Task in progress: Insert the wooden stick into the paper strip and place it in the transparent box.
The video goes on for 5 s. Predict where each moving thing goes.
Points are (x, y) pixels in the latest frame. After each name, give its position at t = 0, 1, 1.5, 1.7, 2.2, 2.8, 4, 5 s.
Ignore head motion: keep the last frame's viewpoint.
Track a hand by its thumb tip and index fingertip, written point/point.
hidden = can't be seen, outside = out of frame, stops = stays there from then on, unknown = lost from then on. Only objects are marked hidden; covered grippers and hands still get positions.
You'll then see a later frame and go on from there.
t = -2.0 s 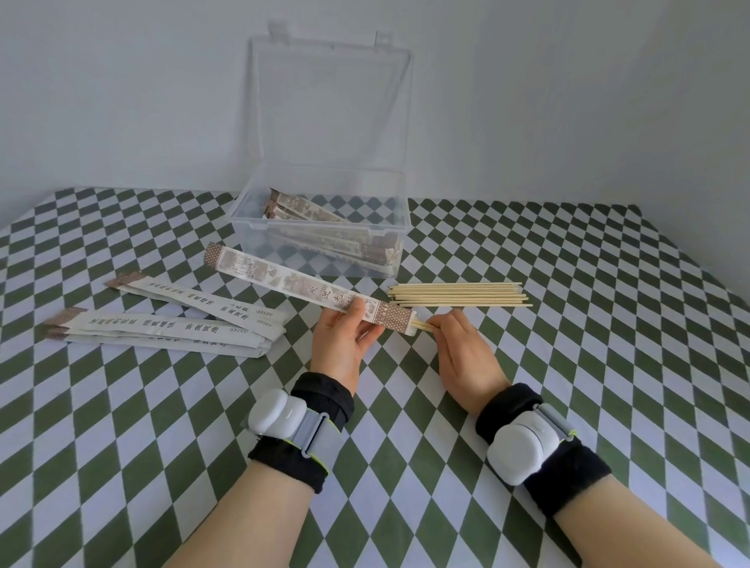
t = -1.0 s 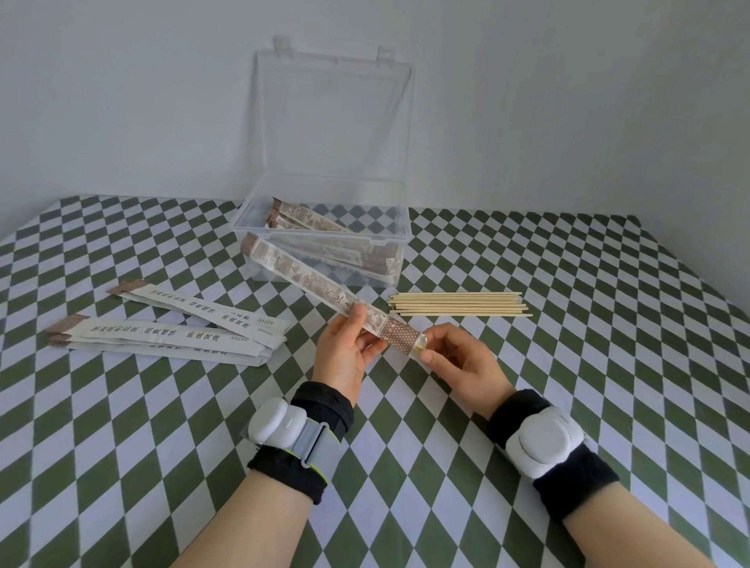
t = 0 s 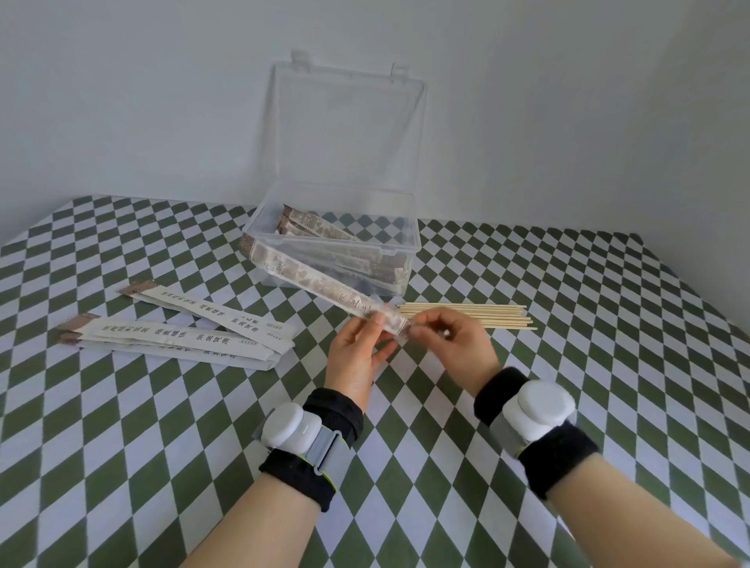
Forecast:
patterned paper sleeve: (325, 285) (336, 251) stops
patterned paper sleeve: (211, 314) (211, 314) (211, 314) (211, 314) (184, 308) (283, 327) (308, 301) (284, 304)
left hand: (380, 312)/(389, 303) (347, 311)/(366, 308) (353, 311)/(364, 308) (339, 295)/(345, 291) (270, 349)/(281, 336) (385, 344)/(369, 345) (338, 308)/(357, 316) (347, 321)/(337, 311)
right hand: (409, 328)/(407, 324) (372, 206)/(381, 252) (416, 310)/(397, 329) (418, 312)/(402, 324) (409, 324)/(393, 336) (395, 335)/(390, 332) (392, 351)/(391, 340) (441, 318)/(434, 313)

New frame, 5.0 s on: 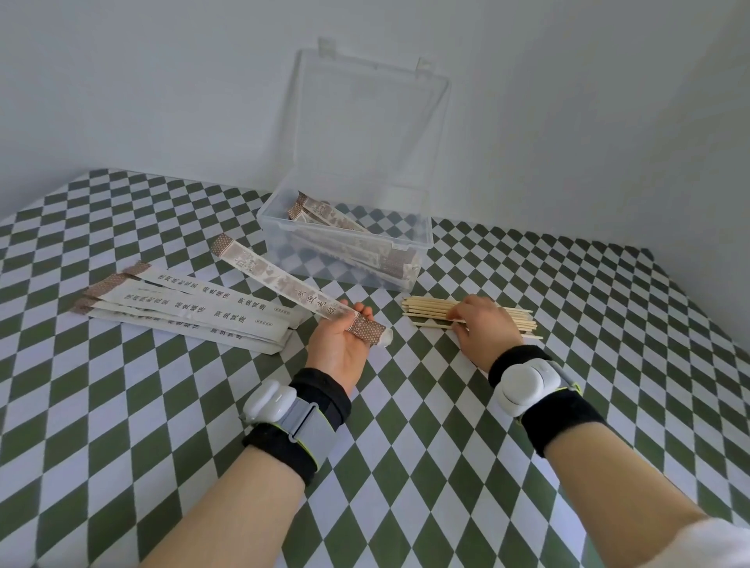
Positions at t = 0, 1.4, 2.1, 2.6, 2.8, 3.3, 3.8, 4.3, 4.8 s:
patterned paper sleeve: (300, 290) (293, 299) (280, 305) (278, 304) (276, 304) (284, 298) (291, 284) (282, 281) (276, 280)
pair of wooden sticks: (475, 329) (442, 347) (455, 351) (458, 348) (458, 347) (454, 347) (448, 351) (433, 338) (425, 331)
left hand: (359, 313)/(351, 303) (350, 311)/(347, 308) (333, 303)/(345, 305) (338, 302)/(347, 305) (339, 302)/(346, 304) (345, 302)/(348, 300) (361, 309)/(352, 295) (363, 308)/(360, 296) (349, 297)/(350, 291)
right hand: (452, 318)/(446, 313) (426, 336)/(418, 332) (442, 360)/(420, 330) (444, 353)/(423, 330) (445, 356)/(422, 332) (445, 354)/(423, 328) (438, 358)/(418, 330) (438, 338)/(434, 333) (447, 333)/(440, 332)

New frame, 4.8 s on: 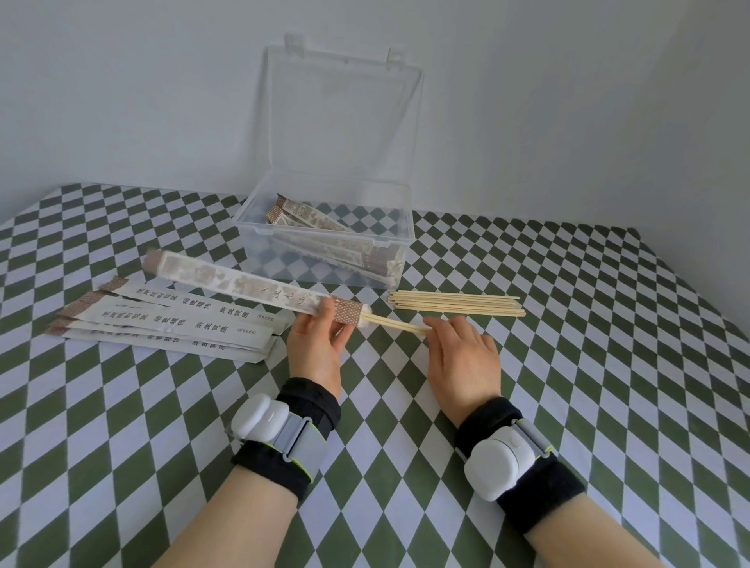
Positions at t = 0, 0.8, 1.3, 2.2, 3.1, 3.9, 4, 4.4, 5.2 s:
patterned paper sleeve: (254, 286) (305, 287) (328, 293) (313, 284) (326, 221) stops
pair of wooden sticks: (410, 328) (412, 334) (412, 346) hidden hidden hidden hidden hidden hidden
patterned paper sleeve: (169, 319) (169, 319) (169, 319) (169, 319) (169, 319) (169, 319) (158, 322) (182, 327) (248, 381)
left hand: (330, 299)/(331, 293) (355, 300)/(360, 292) (366, 305)/(373, 300) (377, 308)/(383, 303) (333, 305)/(346, 301) (283, 323)/(291, 301) (262, 343)/(271, 315) (281, 308)/(290, 303) (335, 398)/(346, 366)
right hand: (432, 328)/(426, 328) (420, 330)/(408, 337) (412, 347)/(403, 337) (407, 322)/(404, 323) (396, 218)/(388, 235) (448, 312)/(443, 308) (444, 315)/(439, 309) (444, 320)/(436, 314) (377, 354)/(369, 352)

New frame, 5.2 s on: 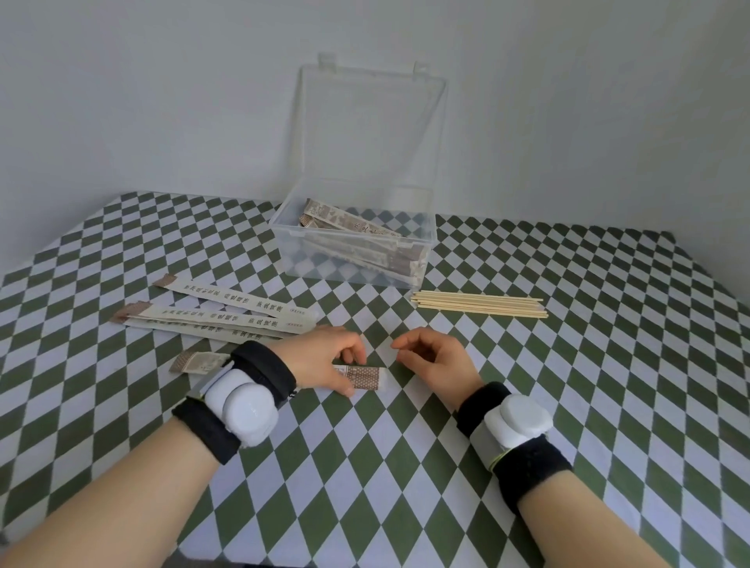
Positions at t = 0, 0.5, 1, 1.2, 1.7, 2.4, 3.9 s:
patterned paper sleeve: (279, 370) (290, 341) (330, 279) (316, 293) (307, 309) (289, 296) (301, 289)
pair of wooden sticks: hidden hidden hidden hidden (475, 315) (460, 329) (459, 361)
left hand: (358, 389)/(368, 360) (376, 337)/(388, 325) (364, 300)/(370, 297) (342, 298)/(361, 300) (319, 304)/(335, 311) (323, 295)/(333, 299) (353, 293)/(362, 289)
right hand: (397, 348)/(390, 347) (394, 351)/(385, 353) (415, 327)/(410, 326) (397, 339)/(388, 337) (472, 308)/(465, 304) (446, 324)/(452, 329) (426, 360)/(421, 330)

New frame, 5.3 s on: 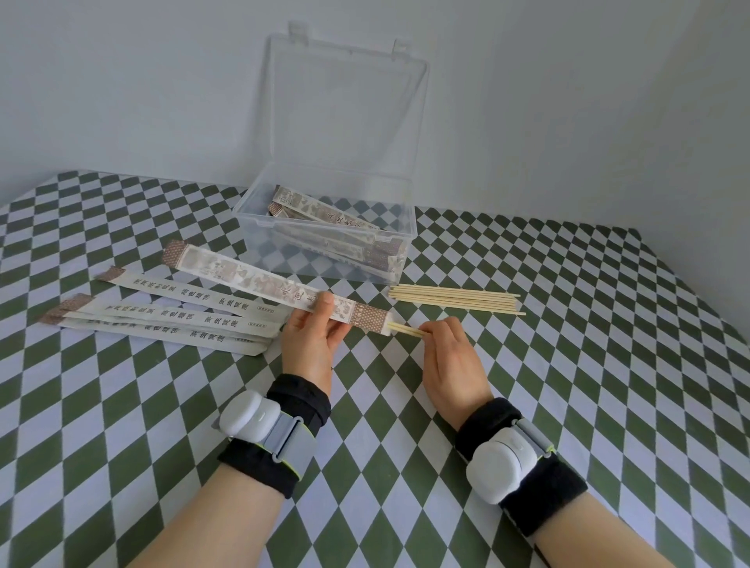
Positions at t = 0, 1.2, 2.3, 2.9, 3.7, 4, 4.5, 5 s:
patterned paper sleeve: (278, 288) (316, 293) (338, 193) (323, 214) (329, 215) stops
patterned paper sleeve: (172, 316) (172, 316) (172, 316) (172, 316) (172, 316) (165, 320) (279, 326) (320, 292)
left hand: (330, 293)/(329, 285) (359, 305)/(359, 296) (315, 290)/(338, 292) (312, 293)/(330, 292) (288, 311)/(293, 295) (270, 333)/(272, 325) (367, 321)/(373, 323) (354, 313)/(374, 348)
right hand: (423, 331)/(416, 329) (412, 336)/(405, 348) (407, 209)/(404, 207) (391, 220)/(371, 235) (429, 327)/(404, 321) (424, 334)/(399, 327) (378, 335)/(372, 333) (408, 325)/(403, 324)

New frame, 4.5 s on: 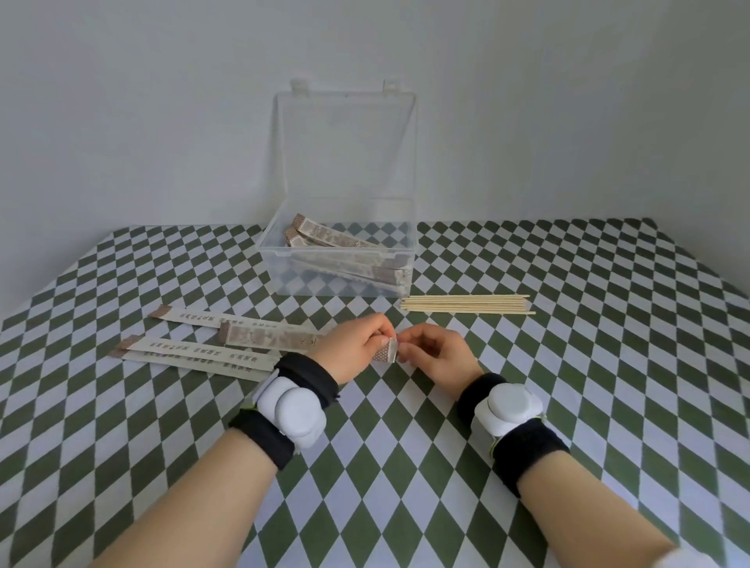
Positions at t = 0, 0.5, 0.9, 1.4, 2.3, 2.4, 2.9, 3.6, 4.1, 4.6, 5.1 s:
patterned paper sleeve: (307, 341) (340, 308) (328, 317) (320, 318) (323, 317) (320, 321) (321, 328) (321, 327) (319, 325) (308, 324) (297, 327)
pair of wooden sticks: hidden hidden hidden hidden hidden hidden (473, 312) (472, 315) (462, 334) (456, 336) (460, 355)
left hand: (385, 330)/(392, 332) (371, 324)/(394, 354) (352, 320)/(363, 309) (348, 319)/(355, 311) (353, 316)/(361, 316) (348, 318)/(354, 319) (351, 320)/(357, 318) (350, 323)/(356, 319) (353, 323)/(357, 316) (345, 318)/(348, 312) (338, 320)/(336, 315)
right hand: (397, 342)/(391, 341) (424, 331)/(419, 330) (410, 341)/(407, 337) (410, 343)/(408, 340) (403, 349)/(399, 347) (416, 339)/(408, 335) (466, 306)/(465, 303) (468, 310)/(465, 297) (463, 329)/(464, 330) (449, 332)/(448, 333) (448, 349)/(435, 336)

